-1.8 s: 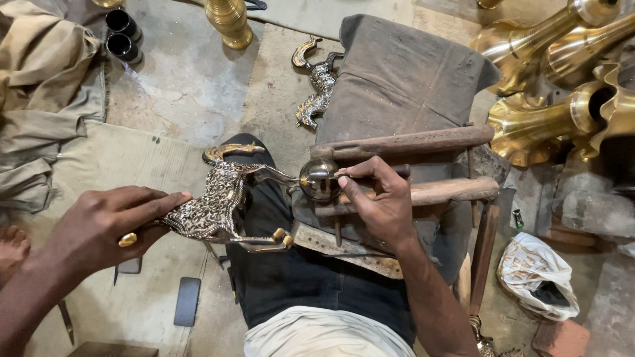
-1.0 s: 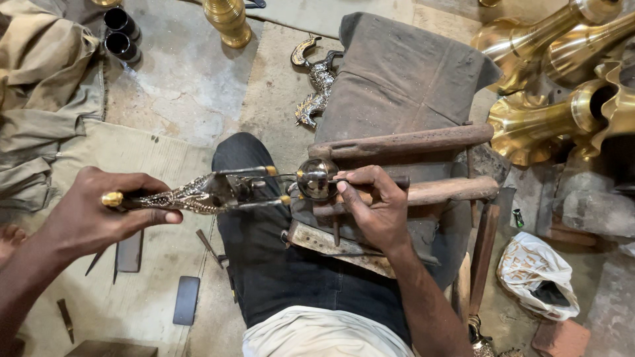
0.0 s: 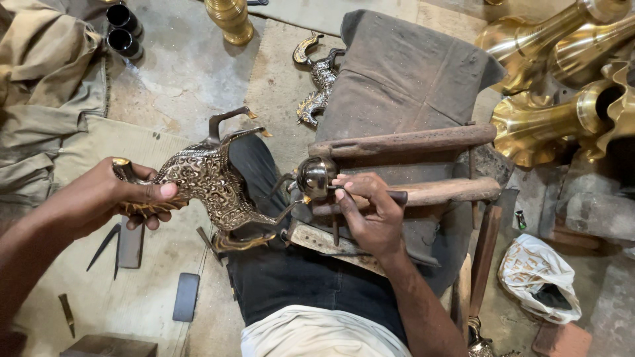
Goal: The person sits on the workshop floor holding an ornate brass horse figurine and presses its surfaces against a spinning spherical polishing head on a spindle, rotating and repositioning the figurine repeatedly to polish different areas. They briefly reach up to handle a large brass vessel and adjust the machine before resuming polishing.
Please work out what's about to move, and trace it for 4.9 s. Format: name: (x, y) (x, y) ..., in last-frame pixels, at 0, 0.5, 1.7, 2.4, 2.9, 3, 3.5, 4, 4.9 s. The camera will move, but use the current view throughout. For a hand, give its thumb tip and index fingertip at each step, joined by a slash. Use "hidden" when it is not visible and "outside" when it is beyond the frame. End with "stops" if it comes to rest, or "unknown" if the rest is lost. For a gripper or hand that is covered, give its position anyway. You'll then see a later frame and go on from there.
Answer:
large engraved brass horse figurine on a ball base: (210, 184) (225, 211) (230, 218) (223, 211) (221, 206) (222, 206) (224, 196) (229, 184) (225, 193)
small engraving tool with dark handle: (367, 192) (369, 172) (361, 154) (363, 158) (365, 165) (366, 167) (368, 178) (371, 172) (370, 169)
left hand: (176, 188)/(176, 201) (163, 250)/(203, 209) (161, 260)/(202, 228) (157, 253)/(200, 212) (174, 249)/(187, 207) (180, 245)/(190, 205) (182, 230)/(177, 183) (159, 251)/(129, 173) (111, 213)/(147, 201)
right hand: (339, 194)/(347, 189) (345, 180)/(351, 172) (335, 169)/(343, 159) (334, 173)/(342, 165) (336, 176)/(345, 170) (337, 178)/(344, 172) (340, 184)/(346, 177) (344, 179)/(354, 172) (341, 178)/(351, 172)

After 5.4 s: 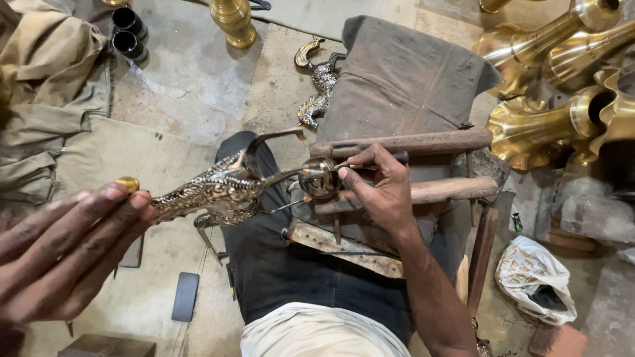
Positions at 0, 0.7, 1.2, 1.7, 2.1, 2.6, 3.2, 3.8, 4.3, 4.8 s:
large engraved brass horse figurine on a ball base: (226, 192) (229, 192) (228, 194) (228, 196) (241, 194) (236, 196) (233, 203) (244, 210) stops
small engraving tool with dark handle: (367, 163) (370, 168) (371, 170) (370, 176) (372, 177) (370, 179) (369, 182) (371, 166) (363, 146) (366, 150)
left hand: (119, 227)/(144, 211) (131, 221)/(146, 201) (135, 228)/(144, 199) (142, 229)/(139, 203) (151, 228)/(140, 215) (158, 220)/(149, 214) (144, 213)/(150, 223) (152, 291)/(191, 220) (153, 270)/(186, 223) (151, 265)/(177, 218)
right hand: (341, 172)/(351, 166) (343, 176)/(351, 171) (344, 180)/(349, 172) (343, 182)/(350, 176) (344, 184)/(350, 178) (344, 184)/(350, 178) (343, 186)/(349, 180) (345, 174)/(352, 166) (337, 162)/(345, 154) (340, 165)/(348, 158)

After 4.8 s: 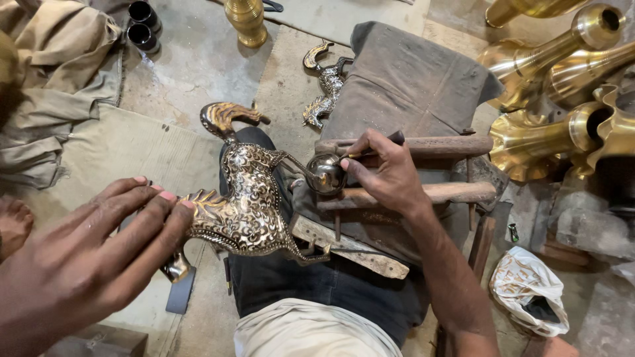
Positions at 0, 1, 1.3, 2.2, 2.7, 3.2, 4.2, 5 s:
large engraved brass horse figurine on a ball base: (250, 200) (248, 182) (242, 180) (249, 193) (247, 197) (244, 196) (241, 203) (242, 201)
small engraving tool with dark handle: (369, 151) (374, 178) (373, 185) (378, 173) (375, 164) (375, 161) (376, 171) (374, 170)
left hand: (153, 248)/(182, 204) (184, 214)/(170, 187) (185, 203)/(167, 177) (152, 234)/(205, 187) (162, 219)/(213, 212) (157, 215)/(198, 194) (168, 249)/(194, 194) (178, 249)/(187, 198)
right hand: (343, 164)/(351, 157) (347, 180)/(353, 175) (346, 184)/(354, 180) (352, 176)/(362, 172) (348, 172)/(359, 166) (347, 171)/(354, 163) (348, 178)/(354, 172) (345, 177)/(353, 171)

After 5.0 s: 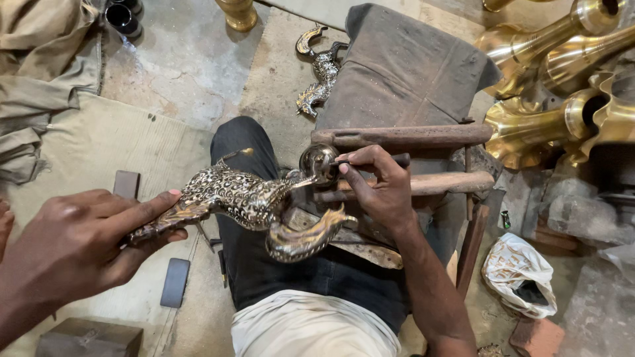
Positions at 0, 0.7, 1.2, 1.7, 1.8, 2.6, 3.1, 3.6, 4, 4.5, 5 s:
large engraved brass horse figurine on a ball base: (236, 194) (242, 189) (232, 190) (228, 194) (229, 196) (233, 171) (232, 171) (231, 174) (233, 178) (232, 185) (231, 188)
small engraving tool with dark handle: (371, 161) (370, 165) (364, 182) (374, 183) (390, 178) (381, 180) (379, 169) (377, 169) (378, 170) (378, 175) (378, 179)
left hand: (170, 244)/(178, 192) (176, 231)/(170, 218) (166, 223)/(149, 249) (176, 232)/(170, 233) (177, 230)/(178, 217) (195, 164)/(218, 136) (196, 165)/(214, 144) (183, 170)/(211, 142) (180, 184)/(213, 146) (191, 199)/(219, 154) (199, 205)/(223, 164)
right hand: (341, 168)/(350, 161) (340, 169)/(347, 165) (335, 177)/(343, 175) (347, 184)/(358, 177) (364, 179)/(375, 173) (355, 180)/(364, 173) (351, 169)/(361, 166) (350, 173)/(359, 170) (350, 174)/(357, 171) (350, 175)/(359, 171) (349, 180)/(356, 174)

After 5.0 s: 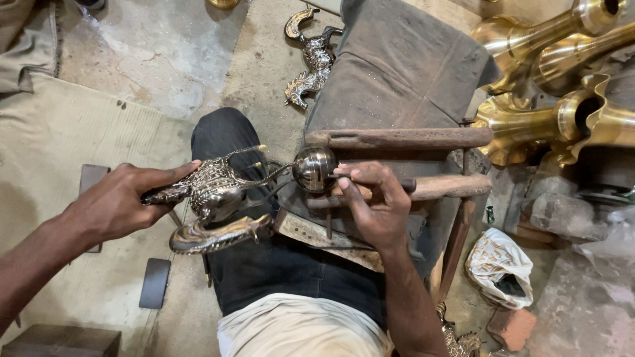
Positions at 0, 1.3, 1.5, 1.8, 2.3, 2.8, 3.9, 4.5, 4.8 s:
large engraved brass horse figurine on a ball base: (214, 186) (206, 188) (206, 184) (202, 177) (201, 179) (202, 179) (203, 185) (196, 192) (196, 192)
small engraving tool with dark handle: (373, 180) (370, 187) (374, 182) (373, 171) (370, 161) (369, 169) (369, 175) stops
left hand: (179, 205)/(205, 160) (178, 218)/(174, 214) (168, 211)/(173, 195) (141, 175)/(179, 139) (150, 179)/(175, 146) (141, 186)/(177, 142) (175, 214)/(179, 188) (173, 222)/(160, 225) (169, 227)/(168, 205)
right hand: (342, 181)/(351, 175) (340, 189)/(350, 183) (346, 182)/(359, 176) (347, 170)/(360, 165) (341, 162)/(353, 158) (342, 172)/(355, 169) (340, 178)/(352, 174) stops

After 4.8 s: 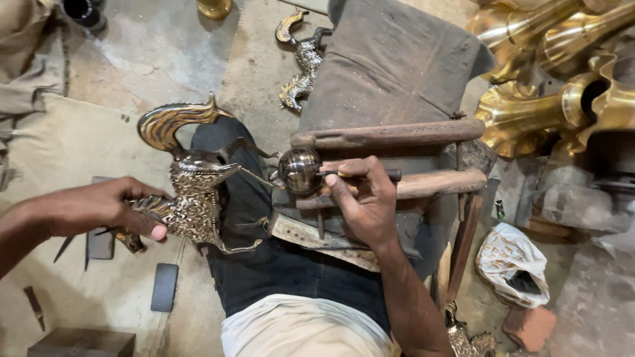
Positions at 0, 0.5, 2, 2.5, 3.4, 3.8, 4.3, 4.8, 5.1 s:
large engraved brass horse figurine on a ball base: (196, 198) (196, 195) (190, 195) (190, 198) (187, 191) (180, 186) (178, 183) (177, 182) (186, 186)
small engraving tool with dark handle: (359, 174) (357, 164) (354, 164) (354, 171) (354, 175) (352, 177) (353, 182) (352, 187) (358, 172)
left hand: (170, 233)/(170, 212) (147, 228)/(161, 191) (147, 223)/(186, 175) (128, 234)/(182, 170) (148, 221)/(172, 183) (149, 215)/(133, 209) (148, 216)/(119, 212) (148, 212)/(136, 202) (131, 206)/(182, 164)
right hand: (330, 179)/(341, 173) (328, 169)/(340, 162) (323, 172)/(331, 166) (324, 178)/(332, 172) (324, 180)/(332, 175) (323, 183)/(331, 178) (321, 188)/(331, 182) (321, 190)/(332, 187) (330, 175)/(339, 168)

